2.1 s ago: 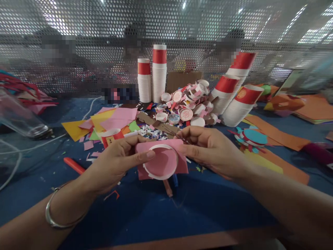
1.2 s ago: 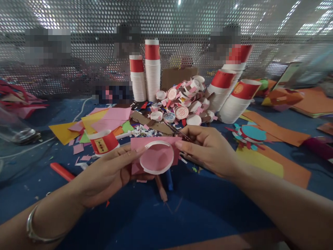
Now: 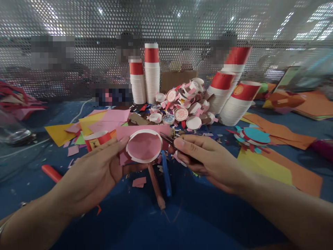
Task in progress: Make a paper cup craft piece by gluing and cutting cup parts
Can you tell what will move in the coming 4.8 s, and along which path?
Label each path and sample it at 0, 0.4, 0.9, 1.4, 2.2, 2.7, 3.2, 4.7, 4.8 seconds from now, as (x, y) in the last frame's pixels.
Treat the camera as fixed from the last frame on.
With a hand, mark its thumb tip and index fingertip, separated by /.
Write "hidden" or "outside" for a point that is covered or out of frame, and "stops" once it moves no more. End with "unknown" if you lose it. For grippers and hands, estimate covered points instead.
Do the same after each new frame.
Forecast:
white cup ring with pink paper disc: (144, 147) (151, 153) (157, 157) (156, 159) (153, 161) (149, 164) (149, 167) (150, 161) (150, 162)
pink paper offcut: (159, 130) (134, 138) (139, 142) (138, 143) (140, 143) (146, 144) (145, 145) (144, 136) (144, 137)
small metal scissors: (172, 142) (171, 143) (172, 143) (172, 145) (171, 149) (169, 151) (169, 153) (170, 149) (170, 149)
left hand: (133, 137)/(145, 131) (138, 142)/(153, 143) (142, 147)/(156, 142) (142, 149)/(156, 146) (145, 148)/(155, 151) (142, 152)/(149, 160) (142, 152)/(149, 160) (143, 159)/(148, 162) (145, 160)/(144, 168)
right hand: (171, 141)/(180, 157) (171, 141)/(177, 157) (171, 144)/(178, 156) (171, 146)/(177, 155) (169, 148)/(172, 158) (167, 153)/(173, 162) (166, 159)/(181, 165) (169, 150)/(181, 161) (169, 151)/(180, 162)

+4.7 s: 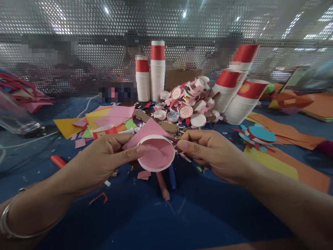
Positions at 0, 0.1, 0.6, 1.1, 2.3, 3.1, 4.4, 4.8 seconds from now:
pink paper offcut: (150, 128) (150, 129) (154, 130) (156, 133) (157, 129) (158, 128) (159, 133) (161, 133)
left hand: (149, 150)/(153, 154) (151, 151)/(149, 159) (153, 150)/(150, 159) (154, 152)/(153, 160) (155, 161)/(156, 158) (156, 152)/(152, 156) (155, 156)/(155, 154) (154, 153)/(145, 155)

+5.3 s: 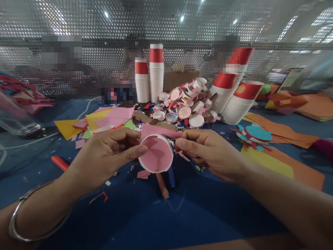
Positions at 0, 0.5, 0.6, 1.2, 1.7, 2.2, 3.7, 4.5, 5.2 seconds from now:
white cup ring with pink paper disc: (156, 153) (156, 154) (157, 155) (157, 156) (157, 158) (155, 160) (154, 159) (153, 159) (155, 161)
pink paper offcut: (157, 130) (156, 131) (156, 132) (156, 133) (156, 133) (157, 134) (163, 135) stops
left hand: (150, 148)/(149, 143) (152, 151)/(149, 145) (153, 152)/(150, 147) (152, 150)/(150, 146) (154, 148)/(153, 145) (154, 148)/(150, 147) (150, 151)/(145, 163) (149, 152)/(150, 155) (151, 152)/(150, 158)
right hand: (173, 139)/(180, 151) (173, 140)/(177, 152) (172, 141)/(176, 151) (171, 142)/(174, 151) (170, 145)/(178, 154) (170, 147)/(182, 156) (171, 147)/(183, 156) (169, 150)/(180, 156) (169, 150)/(181, 158)

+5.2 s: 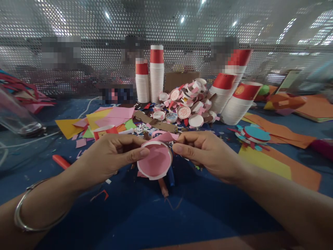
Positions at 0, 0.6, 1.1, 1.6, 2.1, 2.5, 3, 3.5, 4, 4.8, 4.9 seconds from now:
left hand: (151, 151)/(150, 156) (150, 157)/(151, 167) (151, 152)/(142, 166) (150, 151)/(139, 165) (150, 153)/(138, 166) (149, 152)/(135, 165) (149, 152)/(139, 164) (149, 152)/(143, 164) (150, 155)/(139, 168) (153, 158)/(150, 167) (154, 158)/(152, 166)
right hand: (168, 148)/(181, 157) (171, 145)/(184, 153) (171, 141)/(183, 153) (171, 143)/(182, 155) (171, 146)/(182, 155) (169, 149)/(184, 156) (167, 152)/(184, 158) (167, 152)/(185, 159) (167, 153)/(182, 160) stops

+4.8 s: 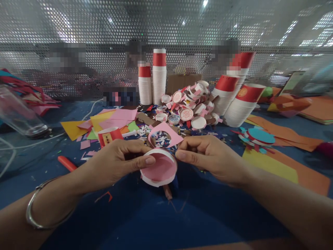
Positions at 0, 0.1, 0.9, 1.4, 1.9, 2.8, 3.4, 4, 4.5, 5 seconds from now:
white cup ring with pink paper disc: (159, 167) (159, 167) (158, 170) (157, 170) (158, 167) (156, 172) (155, 175) (153, 179) (157, 162) (157, 155)
pink paper offcut: (166, 135) (166, 135) (163, 138) (162, 139) (163, 138) (163, 140) (162, 140) (162, 143) (171, 133) (171, 133)
small metal scissors: (175, 151) (175, 151) (174, 153) (173, 153) (174, 153) (173, 155) (173, 157) (171, 160) (184, 148) (178, 143)
left hand: (157, 160)/(154, 169) (158, 160)/(156, 168) (156, 161)/(155, 170) (155, 161)/(151, 171) (156, 160)/(148, 169) (156, 163)/(158, 169) (157, 164)/(159, 169) (159, 168)/(157, 175) (156, 160)/(150, 157) (161, 165)/(155, 151)
right hand: (171, 157)/(183, 163) (170, 157)/(183, 163) (170, 159)/(182, 165) (170, 160)/(180, 165) (169, 162)/(179, 165) (171, 164)/(184, 168) (169, 165)/(182, 169) (169, 168)/(182, 171) (180, 135)/(184, 148) (168, 158)/(173, 152)

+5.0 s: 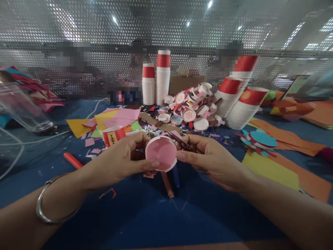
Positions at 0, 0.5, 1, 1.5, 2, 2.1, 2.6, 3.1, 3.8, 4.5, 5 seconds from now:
white cup ring with pink paper disc: (161, 153) (160, 159) (127, 121) (138, 130) (153, 148) (155, 150) (161, 161) (158, 174) (149, 183) (146, 186) (146, 186)
small metal scissors: (182, 142) (179, 146) (178, 155) (168, 172) (180, 142) (179, 143) (179, 143) (178, 145) (185, 147) stops
cut red and white paper cup section: (114, 136) (114, 136) (114, 136) (114, 136) (114, 136) (114, 136) (114, 136) (114, 136) (114, 136) (110, 134) (108, 128)
left hand: (165, 164)/(158, 150) (167, 167)/(163, 158) (135, 123)/(128, 120) (148, 134)/(136, 124) (160, 153)/(153, 140) (162, 154)/(155, 141) (163, 147)/(163, 156) (159, 163)/(165, 159) (149, 166)/(153, 161) (121, 129)/(115, 124) (112, 125)/(102, 128)
right hand: (173, 157)/(176, 151) (169, 159)/(174, 154) (168, 158)/(171, 157) (167, 180)/(170, 176) (171, 147)/(175, 151) (169, 149)/(173, 151) (169, 152)/(176, 153) (169, 153)/(176, 156) (175, 152)/(178, 154) (176, 151)/(178, 153) (178, 152)/(180, 153)

